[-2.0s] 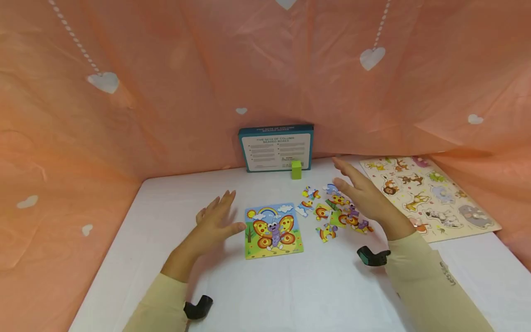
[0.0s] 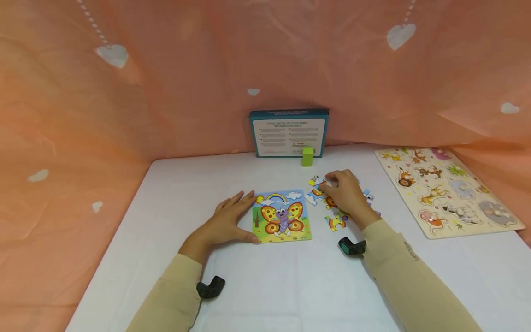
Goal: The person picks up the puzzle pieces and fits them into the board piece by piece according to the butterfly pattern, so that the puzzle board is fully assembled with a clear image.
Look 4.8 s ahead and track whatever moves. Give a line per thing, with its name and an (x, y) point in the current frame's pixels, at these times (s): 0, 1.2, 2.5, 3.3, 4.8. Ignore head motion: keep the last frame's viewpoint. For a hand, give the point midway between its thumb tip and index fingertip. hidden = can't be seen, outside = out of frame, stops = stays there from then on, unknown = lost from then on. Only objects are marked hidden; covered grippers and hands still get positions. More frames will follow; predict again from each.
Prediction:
sun corner puzzle piece: (316, 182) (299, 183) (261, 201) stops
right hand: (320, 183) (301, 186) (259, 218) (290, 183) (308, 198)

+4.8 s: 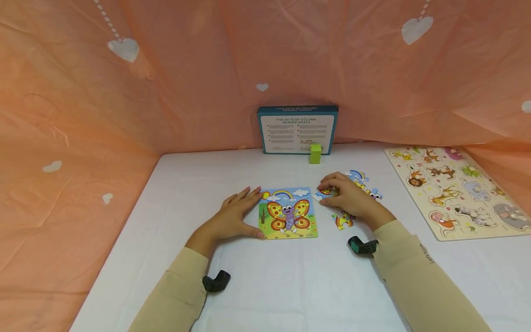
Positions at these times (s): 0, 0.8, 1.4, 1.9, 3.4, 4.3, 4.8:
cloud corner puzzle piece: (324, 194) (328, 185) (320, 185) (308, 197) (302, 193) stops
right hand: (315, 196) (318, 187) (318, 181) (308, 187) (291, 212) (327, 163) (366, 147)

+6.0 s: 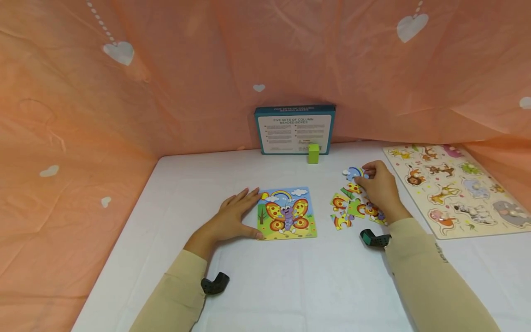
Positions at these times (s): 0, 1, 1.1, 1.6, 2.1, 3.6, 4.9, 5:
rainbow puzzle piece: (355, 173) (310, 183) (302, 186) (282, 197) stops
right hand: (357, 172) (314, 179) (308, 182) (288, 194) (287, 193) (276, 209) (286, 203) (287, 199)

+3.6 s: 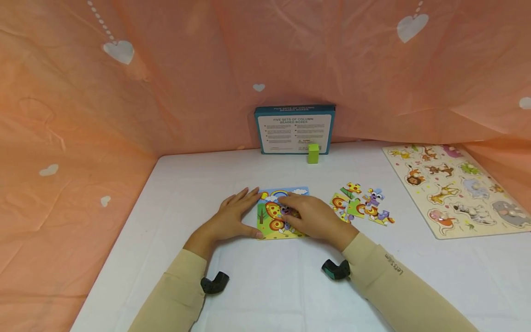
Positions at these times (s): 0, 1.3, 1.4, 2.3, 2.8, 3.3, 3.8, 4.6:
right hand: (276, 208) (286, 202) (287, 198) (367, 159) (347, 179) (350, 188) (349, 187) (345, 181)

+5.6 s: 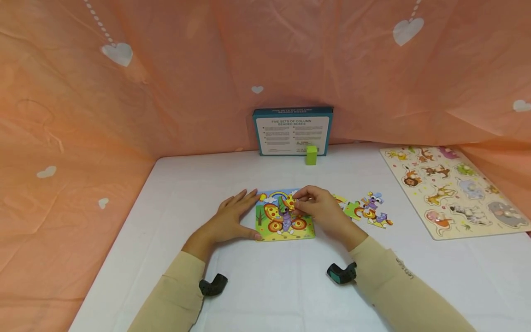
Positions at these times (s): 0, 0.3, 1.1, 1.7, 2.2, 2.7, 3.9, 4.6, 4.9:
tree and wing puzzle piece: (287, 204) (273, 209) (267, 213) stops
right hand: (292, 201) (279, 207) (269, 212) (263, 226) (264, 226) (267, 222) (357, 173) (335, 204) (335, 203)

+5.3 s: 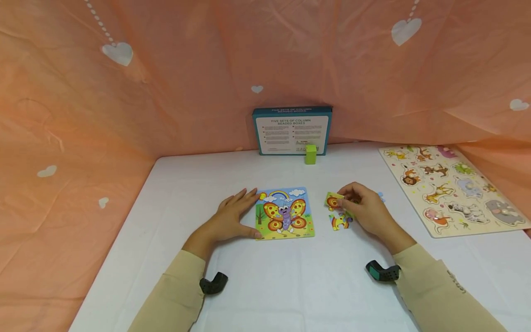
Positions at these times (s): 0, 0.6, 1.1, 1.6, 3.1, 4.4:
orange wing puzzle piece: (334, 201) (325, 202) (312, 206) (301, 212) (301, 212) (300, 217)
right hand: (335, 198) (322, 196) (307, 205) (298, 206) (298, 209) (294, 224)

